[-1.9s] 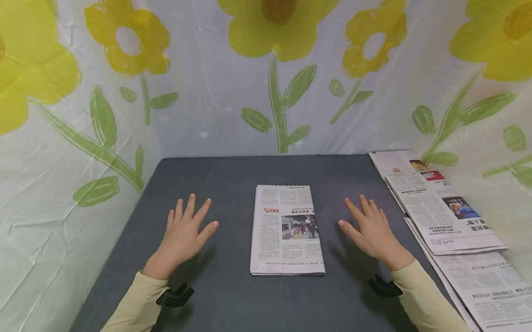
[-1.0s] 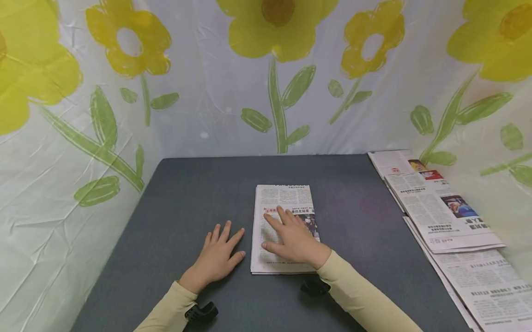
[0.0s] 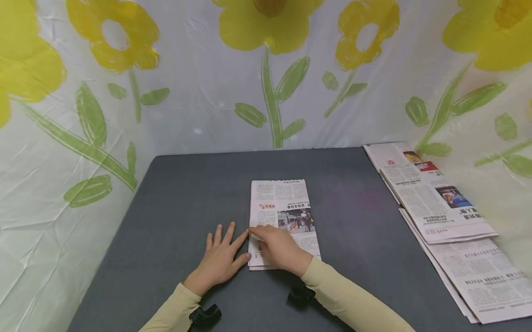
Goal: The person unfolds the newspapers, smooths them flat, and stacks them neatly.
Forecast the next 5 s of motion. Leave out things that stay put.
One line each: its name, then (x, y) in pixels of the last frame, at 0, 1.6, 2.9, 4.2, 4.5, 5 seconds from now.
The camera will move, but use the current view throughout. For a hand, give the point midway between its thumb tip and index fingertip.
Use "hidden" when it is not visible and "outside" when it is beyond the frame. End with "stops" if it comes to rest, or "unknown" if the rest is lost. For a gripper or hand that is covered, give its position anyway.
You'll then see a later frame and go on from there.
newspaper with red masthead and flower photo page: (283, 223) (316, 218) (316, 222) (300, 224) stops
right hand: (249, 234) (374, 219) (332, 241) (305, 202) (305, 201) (324, 223)

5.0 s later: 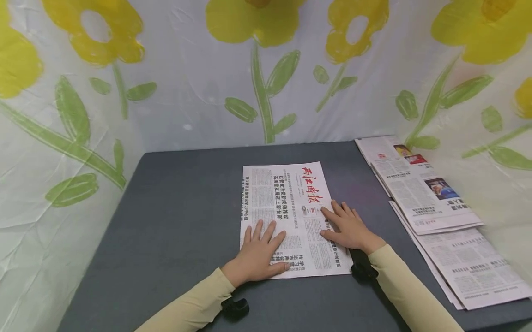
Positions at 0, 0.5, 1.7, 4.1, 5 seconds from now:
newspaper with red masthead and flower photo page: (291, 219) (291, 219) (291, 217) (240, 218) (238, 220)
left hand: (282, 247) (285, 247) (329, 239) unknown
right hand: (316, 218) (335, 239) (338, 232) (334, 237) (269, 243)

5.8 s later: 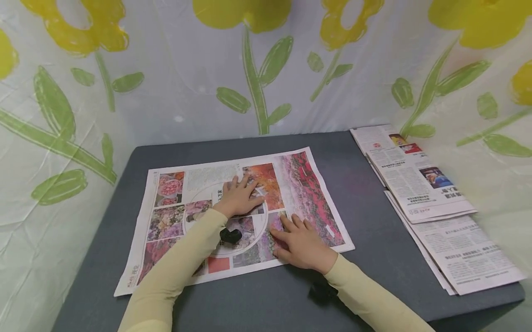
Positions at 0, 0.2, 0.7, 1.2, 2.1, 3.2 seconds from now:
newspaper with red masthead and flower photo page: (233, 215) (237, 218) (258, 219) (262, 216) hidden (260, 212)
left hand: (257, 188) (250, 190) (244, 209) (252, 208) unknown
right hand: (267, 238) (275, 227) (284, 198) (278, 182) unknown

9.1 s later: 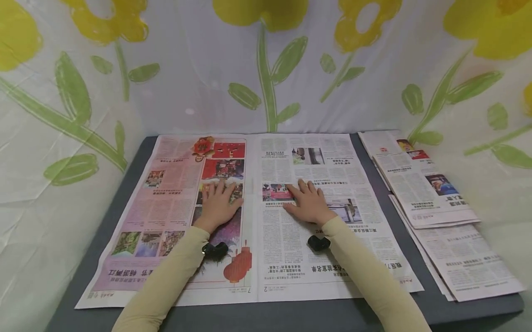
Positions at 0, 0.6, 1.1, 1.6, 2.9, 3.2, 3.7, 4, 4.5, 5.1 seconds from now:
newspaper with blue and red photos: (423, 187) (423, 187) (423, 187) (423, 187) hidden (363, 139) (262, 177) (259, 194) stops
left hand: (233, 190) (164, 191) stops
right hand: (282, 194) (333, 195) (337, 192) (449, 190) unknown

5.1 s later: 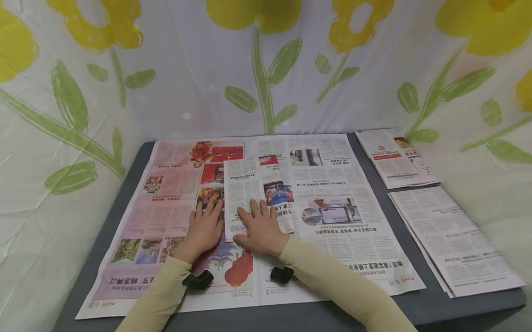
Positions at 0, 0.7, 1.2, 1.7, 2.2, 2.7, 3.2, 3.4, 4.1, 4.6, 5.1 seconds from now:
newspaper with blue and red photos: (258, 196) (260, 195) (260, 195) (259, 196) (261, 196) (261, 195) (284, 193) (286, 197) (287, 199) (288, 199) (282, 198)
left hand: (217, 208) (222, 211) (222, 211) (220, 210) (217, 209) (219, 208) (225, 214) (226, 214) (265, 190) unknown
right hand: (233, 220) (244, 199) (289, 186) (244, 217) (248, 202) (279, 185) (312, 193) (338, 195) (297, 209) (267, 238) (278, 231)

